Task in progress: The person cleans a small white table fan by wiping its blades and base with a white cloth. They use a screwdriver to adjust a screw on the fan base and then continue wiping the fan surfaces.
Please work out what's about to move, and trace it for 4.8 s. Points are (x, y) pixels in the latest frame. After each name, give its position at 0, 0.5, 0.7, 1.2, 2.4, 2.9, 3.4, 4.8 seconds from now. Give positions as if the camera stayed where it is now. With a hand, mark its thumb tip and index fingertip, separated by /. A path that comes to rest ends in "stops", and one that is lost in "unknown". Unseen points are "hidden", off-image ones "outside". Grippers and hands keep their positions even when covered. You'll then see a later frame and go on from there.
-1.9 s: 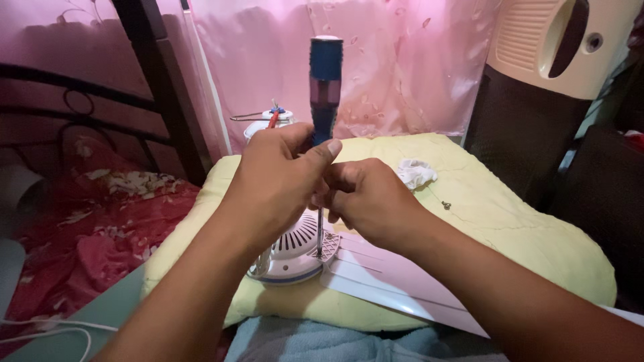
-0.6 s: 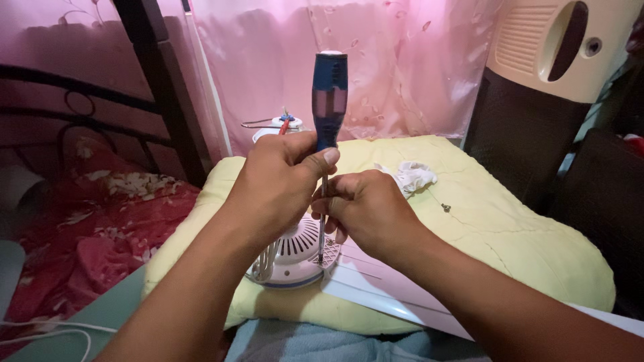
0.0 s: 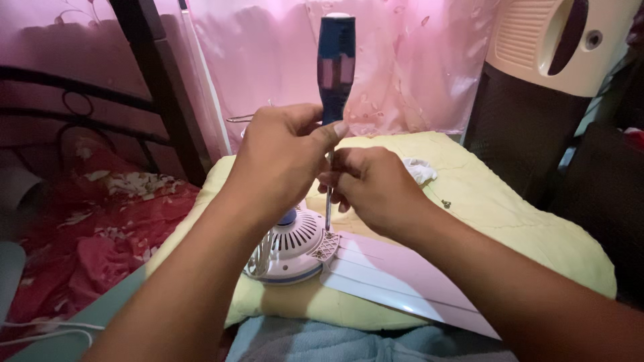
blue-handled screwdriver: (332, 126) (341, 138) (341, 136) (341, 136) (336, 142) (334, 140) (339, 141) (338, 146)
left hand: (342, 127)/(338, 142) (352, 133)/(343, 156) (352, 133)/(345, 152) (349, 135)/(345, 151) (346, 133)/(337, 138) (348, 133)/(336, 140) (353, 134)/(340, 139) (352, 135)/(340, 145)
right hand: (327, 175)/(323, 184) (338, 181)/(330, 190) (337, 177)/(331, 189) (336, 177)/(332, 189) (325, 187)/(329, 187) (327, 185)/(326, 184) (332, 181)/(328, 190) (327, 185)/(333, 197)

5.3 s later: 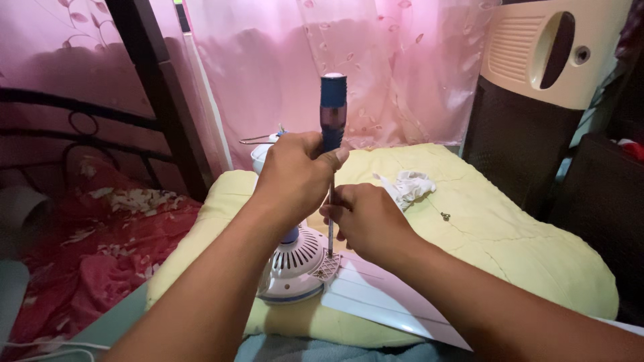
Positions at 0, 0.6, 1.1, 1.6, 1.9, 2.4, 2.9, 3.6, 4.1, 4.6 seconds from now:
blue-handled screwdriver: (332, 164) (333, 163) (337, 165) (339, 158) (349, 144) (378, 180) (370, 196) (339, 195) (323, 225) (323, 225)
small white fan with cord: (289, 250) (289, 250) (289, 250) (289, 250) (289, 250) (289, 250) (286, 230) (281, 231) (278, 231) (280, 221)
white cloth: (409, 187) (409, 187) (409, 187) (409, 187) (409, 187) (409, 187) (409, 187) (409, 187) (369, 216) (376, 188)
left hand: (342, 151)/(332, 165) (346, 150)/(338, 155) (354, 157)/(340, 170) (357, 154)/(345, 163) (353, 152)/(351, 153) (335, 209)/(331, 220) (300, 230)/(281, 251) (295, 216)/(293, 223) (291, 206)/(287, 218) (286, 196)/(284, 205)
right hand: (324, 209)/(327, 217) (327, 208)/(325, 212) (329, 208)/(324, 211) (330, 204)/(327, 211) (347, 182)/(343, 198) (368, 196)/(368, 216) (358, 214)/(363, 231) (339, 211)/(347, 225) (364, 205)/(371, 185) (383, 188)/(390, 183)

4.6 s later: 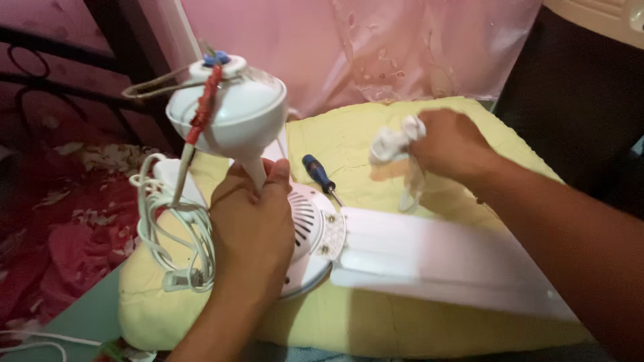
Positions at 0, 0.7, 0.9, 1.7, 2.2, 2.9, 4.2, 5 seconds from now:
small white fan with cord: (270, 211) (278, 217) (282, 219) (282, 219) (280, 225) stops
white cloth: (402, 151) (358, 223) (358, 226) (360, 218) (335, 233) (335, 246) (331, 221) (337, 249)
left hand: (279, 165)/(278, 177) (290, 173)/(285, 188) (294, 177)/(289, 187) (286, 177)/(283, 181) (289, 180)/(284, 185) stops
right hand: (407, 149)/(416, 143) (365, 225)/(368, 180) (373, 229)/(376, 193) (373, 204)/(370, 191) (338, 227)/(337, 213) (337, 233)/(344, 227) (327, 211)/(334, 200) (341, 243)/(342, 232)

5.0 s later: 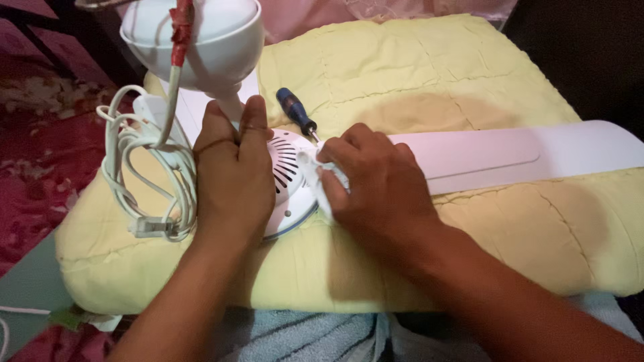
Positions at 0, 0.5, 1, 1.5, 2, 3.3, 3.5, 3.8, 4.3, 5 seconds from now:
white cloth: (321, 177) (378, 162) (382, 172) (476, 170) (488, 166) (403, 186) (370, 173) (408, 187) (436, 182) (317, 189)
right hand: (325, 175)/(326, 163) (383, 148)/(395, 164) (381, 159)/(370, 142) (494, 141)/(489, 132) (523, 149)/(519, 132) (402, 179)/(404, 136) (383, 178)/(375, 144) (411, 190)/(411, 165) (451, 159)/(442, 157) (319, 182)/(314, 173)

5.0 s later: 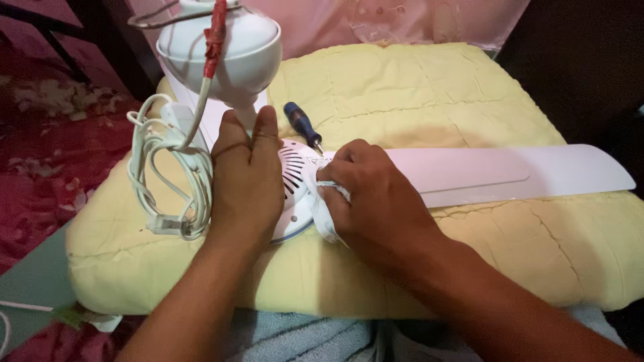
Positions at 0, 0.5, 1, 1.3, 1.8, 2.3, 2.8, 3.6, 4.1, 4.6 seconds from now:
white cloth: (322, 199) (329, 179) (302, 185) (306, 218) (333, 193) (333, 207) (329, 197) (327, 202) (326, 207) (333, 209)
right hand: (324, 193)/(320, 184) (331, 150)/(342, 148) (301, 189)/(293, 157) (307, 223)/(299, 189) (327, 172)/(338, 146) (324, 194)/(330, 170) (328, 171)/(330, 156) (328, 182)/(326, 167) (336, 194)/(329, 178) (328, 167)/(318, 162)

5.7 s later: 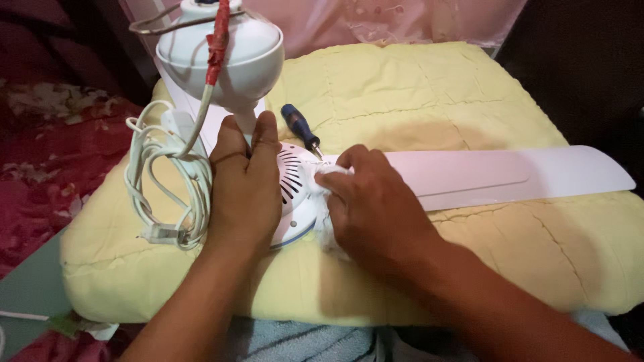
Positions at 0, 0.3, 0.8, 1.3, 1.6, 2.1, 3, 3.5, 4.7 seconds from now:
white cloth: (326, 208) (322, 212) (324, 212) (327, 212) (320, 226) (328, 208) (416, 179) (359, 190) (521, 166)
right hand: (333, 200)/(320, 182) (331, 209)/(319, 192) (332, 199)/(323, 185) (323, 197)/(324, 182) (322, 212)/(319, 201) (326, 182)/(326, 168) (438, 135)/(438, 133) (359, 180)/(357, 154) (541, 157)/(546, 150)

